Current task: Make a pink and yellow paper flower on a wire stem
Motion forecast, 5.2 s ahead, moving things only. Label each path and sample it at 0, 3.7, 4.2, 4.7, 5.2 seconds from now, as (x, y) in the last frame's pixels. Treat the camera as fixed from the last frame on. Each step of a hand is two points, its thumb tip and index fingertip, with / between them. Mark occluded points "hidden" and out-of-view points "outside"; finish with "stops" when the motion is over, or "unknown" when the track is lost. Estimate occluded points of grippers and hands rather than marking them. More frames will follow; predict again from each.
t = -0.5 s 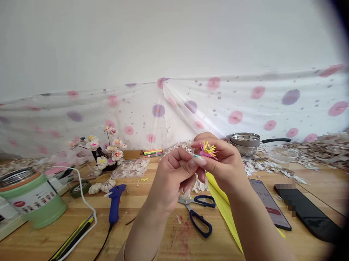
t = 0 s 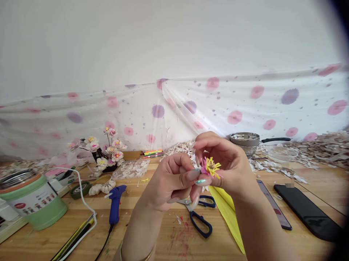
pink and yellow paper flower on a wire stem: (208, 167) (201, 207) (196, 196) (194, 167) (185, 141)
right hand: (196, 182)/(196, 149) (195, 255)/(205, 206) (187, 231)/(199, 205) (175, 190)/(173, 157) (182, 153)/(185, 144)

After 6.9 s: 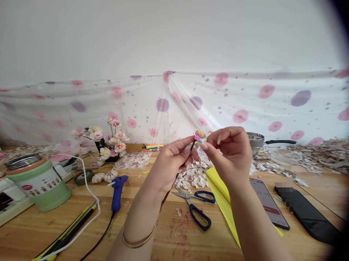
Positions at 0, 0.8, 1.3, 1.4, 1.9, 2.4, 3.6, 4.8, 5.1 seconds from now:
pink and yellow paper flower on a wire stem: (197, 137) (202, 139) (193, 132) (191, 132) (179, 127) (179, 133) (185, 134) (183, 135) (176, 134)
left hand: (197, 148)/(201, 137) (200, 150)/(207, 138) (194, 141)/(195, 133) (191, 139)/(191, 134) (188, 137)/(178, 124) (181, 137)/(182, 133) (188, 137)/(188, 135) (187, 137)/(185, 136) (185, 132)/(184, 136)
right hand: (204, 143)/(224, 143) (199, 143)/(207, 141) (194, 145)/(196, 138) (190, 152)/(189, 145) (191, 157)/(196, 168) (198, 160)/(205, 171) (192, 144)/(196, 154) (194, 146)/(191, 148) (190, 145)/(188, 147)

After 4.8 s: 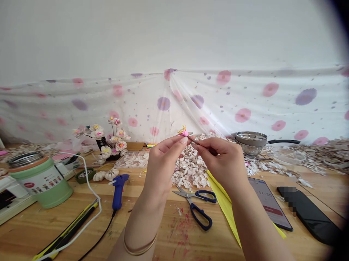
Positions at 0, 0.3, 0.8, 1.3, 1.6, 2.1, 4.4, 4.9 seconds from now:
pink and yellow paper flower on a wire stem: (184, 133) (177, 133) (196, 155) (209, 179) (211, 176) (199, 150) (163, 139) (148, 153)
blue hot glue gun: (118, 190) (118, 190) (118, 190) (118, 190) (118, 190) (118, 190) hidden (175, 142)
left hand: (188, 136)/(187, 135) (187, 131)/(185, 135) (204, 156)/(202, 149) (227, 191)/(242, 168) (221, 173)/(244, 172) (211, 159)/(219, 159) (151, 148)/(156, 159) (140, 157)/(143, 159)
right hand: (195, 145)/(193, 147) (192, 144)/(189, 146) (195, 155)/(195, 158) (202, 170)/(204, 180) (200, 166)/(210, 177) (198, 163)/(195, 164) unknown

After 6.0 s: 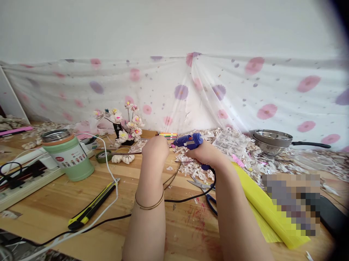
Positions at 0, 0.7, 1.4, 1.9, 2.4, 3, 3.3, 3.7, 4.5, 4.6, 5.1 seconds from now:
pink and yellow paper flower on a wire stem: (172, 146) (172, 145) (173, 146) (173, 146) (174, 146) (159, 128) (157, 121) (193, 144) (207, 112) (210, 111) (217, 124)
blue hot glue gun: (191, 141) (192, 141) (192, 142) (192, 141) (193, 141) (180, 143) (156, 165) (150, 175) stops
left hand: (165, 149)/(167, 148) (164, 151)/(166, 149) (167, 149)/(168, 150) (166, 150)/(167, 151) (166, 150)/(167, 152) (148, 136)/(152, 145) (145, 130)/(149, 143) (167, 148)/(176, 156) (193, 125)/(193, 119) (198, 126)/(198, 118) (197, 131)/(196, 131)
right hand: (189, 156)/(182, 150) (190, 156)/(183, 150) (191, 156)/(189, 154) (192, 156)/(191, 155) (192, 155)/(191, 153) (174, 150)/(175, 153) (150, 171)/(154, 173) (171, 159)/(172, 158) (201, 126)/(196, 120) (202, 122)/(198, 121) (220, 134)/(218, 143)

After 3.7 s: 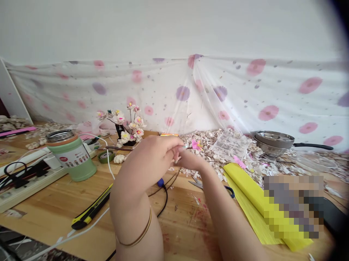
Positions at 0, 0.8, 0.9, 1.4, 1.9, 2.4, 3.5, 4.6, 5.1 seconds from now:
pink and yellow paper flower on a wire stem: (195, 145) (209, 113) (212, 112) (219, 126) (218, 162) (226, 168) (227, 153) (226, 143) (220, 133)
left hand: (170, 149)/(178, 157) (196, 127)/(195, 120) (200, 128)/(200, 119) (199, 133)/(198, 132) (216, 160)/(231, 154) (226, 168)/(252, 157) (235, 165)/(239, 148) (231, 149)/(238, 134) (226, 140)/(231, 124)
right hand: (173, 160)/(174, 159) (203, 127)/(199, 122) (204, 123)/(201, 123) (223, 136)/(220, 144) (235, 171)/(228, 174) (247, 176)/(241, 181) (246, 172)/(245, 176) (249, 160)/(240, 165) (241, 148)/(236, 153)

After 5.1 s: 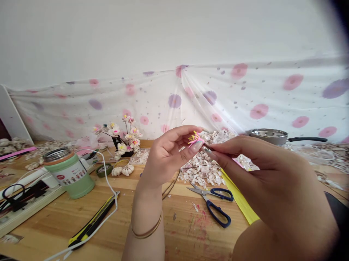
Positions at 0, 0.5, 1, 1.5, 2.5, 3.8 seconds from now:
pink and yellow paper flower on a wire stem: (196, 140) (200, 135) (198, 137) (208, 150) (218, 168) (215, 168)
left hand: (201, 146)/(204, 131) (172, 132)/(171, 117) (178, 128)/(180, 126) (207, 158)/(219, 148) (227, 175)/(231, 166) (230, 164)/(245, 165)
right hand: (216, 153)/(212, 158) (214, 146)/(212, 146) (195, 143)/(195, 142) (201, 151)/(199, 152) (214, 161)/(208, 166) (210, 157)/(213, 167)

